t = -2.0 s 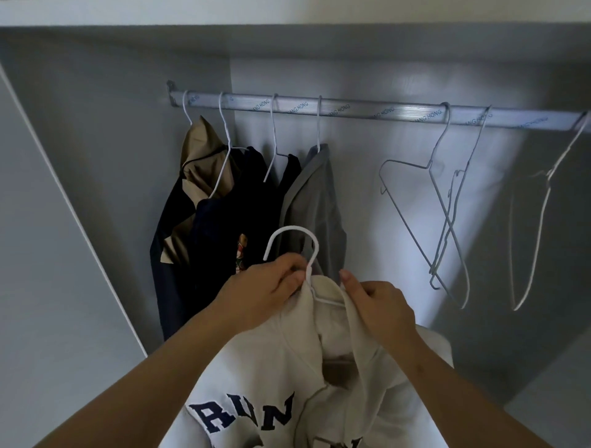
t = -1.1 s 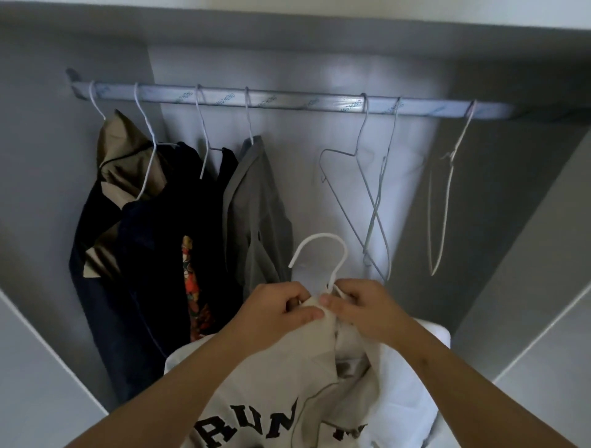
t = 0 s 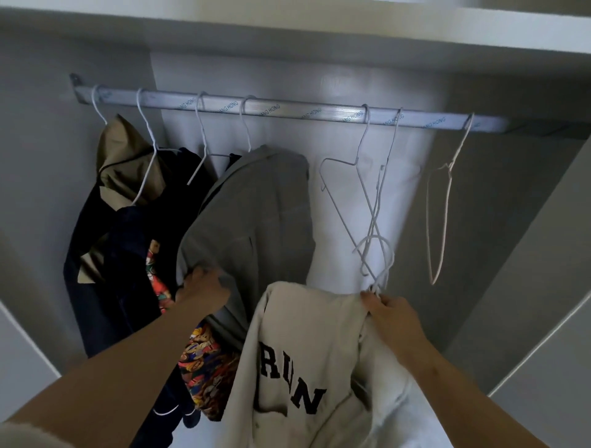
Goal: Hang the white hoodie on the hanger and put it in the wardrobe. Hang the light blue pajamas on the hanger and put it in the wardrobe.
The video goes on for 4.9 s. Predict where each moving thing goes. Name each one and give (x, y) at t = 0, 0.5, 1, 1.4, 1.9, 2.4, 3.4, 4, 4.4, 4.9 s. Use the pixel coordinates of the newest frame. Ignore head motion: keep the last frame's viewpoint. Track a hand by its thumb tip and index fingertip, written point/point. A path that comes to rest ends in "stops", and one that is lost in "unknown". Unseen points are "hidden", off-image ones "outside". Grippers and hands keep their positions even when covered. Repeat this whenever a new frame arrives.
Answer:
white hoodie with dark lettering: (323, 379) (303, 340) (310, 263) (311, 250) (298, 235) (256, 253) (287, 305) (250, 398) hidden hidden
white clothes hanger: (377, 282) (333, 238) (328, 133) (340, 141) (303, 122) (267, 139) (280, 144) hidden hidden hidden
gray jacket: (249, 236) (246, 236) (246, 255) (233, 262) (253, 268) (235, 283) (237, 266) (237, 266) hidden hidden
left hand: (220, 286)/(221, 269) (196, 270)/(201, 268) (247, 206)/(234, 178) (205, 190)/(213, 193) (247, 193)/(249, 172) (238, 194)/(235, 176) (243, 312)/(233, 298) outside unknown
right hand: (363, 289)/(377, 316) (321, 244)/(317, 262) (317, 140)/(322, 154) (332, 155)/(335, 167) (301, 138)/(312, 148) (263, 165)/(262, 163) (281, 300)/(290, 302) outside unknown

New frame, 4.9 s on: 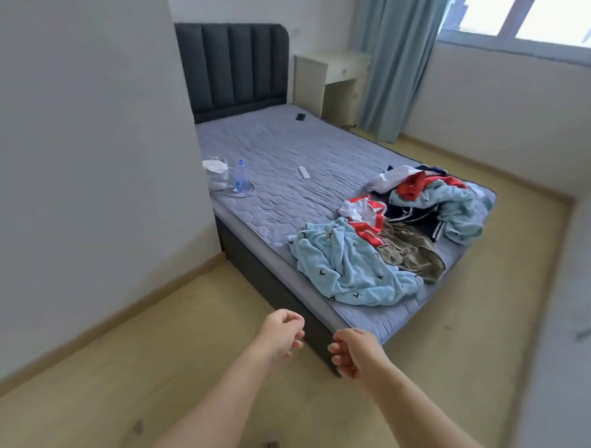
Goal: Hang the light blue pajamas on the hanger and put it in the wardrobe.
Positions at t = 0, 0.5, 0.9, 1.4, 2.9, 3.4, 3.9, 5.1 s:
light blue fleece pajama top: (349, 266) (349, 266) (349, 266) (349, 266) (367, 192) (398, 117) (397, 147) (352, 166)
left hand: (299, 318)/(304, 322) (348, 232)/(352, 235) (367, 216)/(370, 217) (357, 226)/(361, 226) (367, 129)/(371, 129) unknown
right hand: (335, 339)/(333, 340) (374, 251)/(372, 248) (396, 231)/(395, 229) (395, 220)/(394, 217) (369, 148)/(372, 144) (410, 59)/(416, 54) (394, 132)/(383, 113) (395, 161)/(388, 155)

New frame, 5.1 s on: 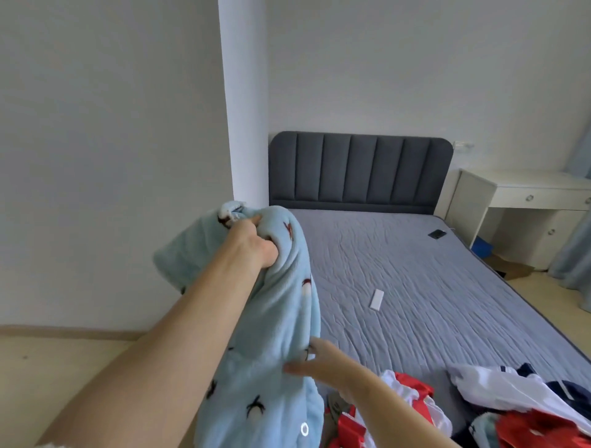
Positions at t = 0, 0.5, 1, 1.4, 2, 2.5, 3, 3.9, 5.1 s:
light blue fleece pajama top: (268, 328) (288, 329) (270, 346) (191, 340) outside outside outside outside outside
right hand: (282, 363)/(285, 346) (308, 243)/(297, 239) (284, 246)/(279, 249) (184, 283)/(171, 270) outside outside outside outside outside

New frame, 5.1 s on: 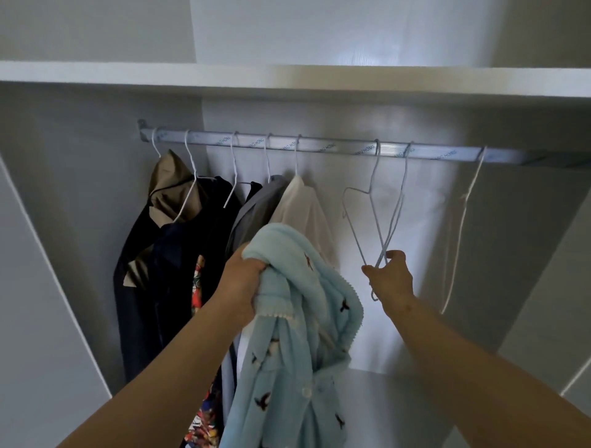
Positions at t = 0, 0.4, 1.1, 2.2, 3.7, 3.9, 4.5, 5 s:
light blue fleece pajama top: (294, 337) (309, 330) (314, 345) (353, 427) outside outside outside outside
white clothes hanger: (369, 226) (372, 229) (359, 229) (347, 291) outside outside outside (254, 362)
left hand: (272, 250)/(275, 243) (288, 245)/(292, 243) (300, 255)/(305, 248) (351, 325)/(359, 300) (202, 410)/(202, 397) outside/(208, 425) (203, 444)/(172, 430) (163, 371)/(151, 372)
right hand: (365, 265)/(383, 254) (402, 281)/(397, 282) (376, 266)/(387, 285) (386, 365)/(387, 368) outside outside (240, 402)/(253, 424) (272, 430)/(294, 416)

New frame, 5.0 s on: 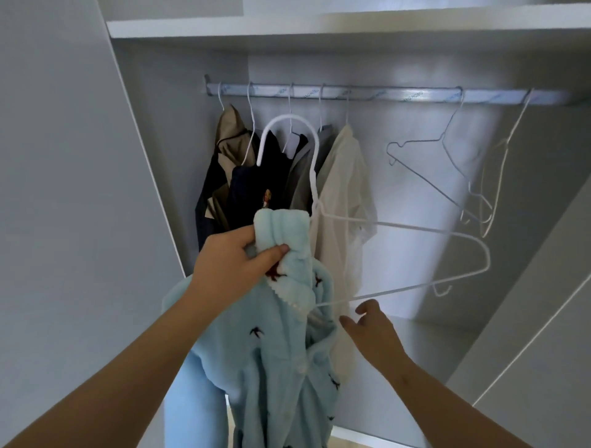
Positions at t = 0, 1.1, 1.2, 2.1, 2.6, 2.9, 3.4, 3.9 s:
light blue fleece pajama top: (263, 337) (287, 346) (288, 349) (287, 351) (287, 348) (293, 353) (326, 350) (352, 353)
white clothes hanger: (337, 249) (286, 257) (285, 258) (279, 262) (262, 223) (296, 222) (338, 252) (386, 263)
left hand: (284, 243)/(274, 246) (235, 270)/(234, 269) (232, 276)/(231, 277) (278, 264)/(262, 272) (278, 254)/(265, 255) (285, 259)/(281, 258) (281, 232)/(286, 225) (314, 226)/(305, 255)
right hand: (339, 311)/(353, 306) (428, 261)/(380, 283) (425, 255)/(380, 283) (358, 253)/(367, 258) (336, 262)/(354, 286) (332, 259)/(355, 285) (380, 241)/(386, 287) (397, 260)/(388, 285)

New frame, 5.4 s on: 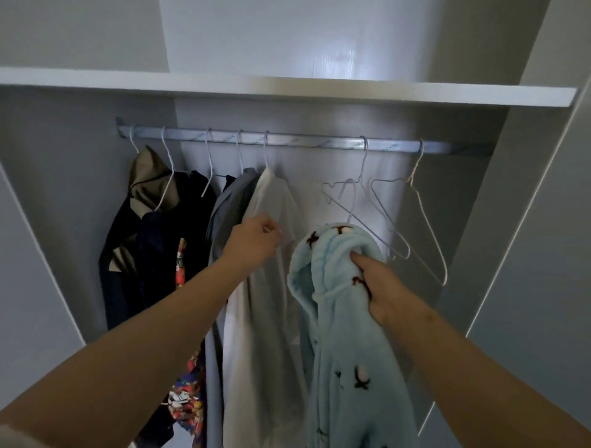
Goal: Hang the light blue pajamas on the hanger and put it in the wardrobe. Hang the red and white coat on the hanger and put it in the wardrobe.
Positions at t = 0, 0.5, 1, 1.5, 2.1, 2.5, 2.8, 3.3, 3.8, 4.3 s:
white hoodie with dark lettering: (266, 314) (251, 281) (262, 296) (255, 314) (261, 320) (261, 320) (261, 320) hidden hidden hidden
light blue fleece pajama top: (349, 337) (331, 261) (315, 273) (307, 289) (311, 290) (311, 290) (311, 290) hidden hidden hidden
white clothes hanger: (349, 218) (306, 129) (297, 158) (301, 165) (301, 165) hidden hidden hidden hidden hidden
left hand: (278, 227)/(280, 234) (261, 181)/(264, 184) (267, 205)/(270, 199) (253, 240)/(257, 234) (241, 419)/(245, 422) outside unknown
right hand: (345, 248)/(335, 255) (311, 161)/(303, 160) (296, 183)/(300, 187) (298, 248)/(295, 251) outside outside unknown

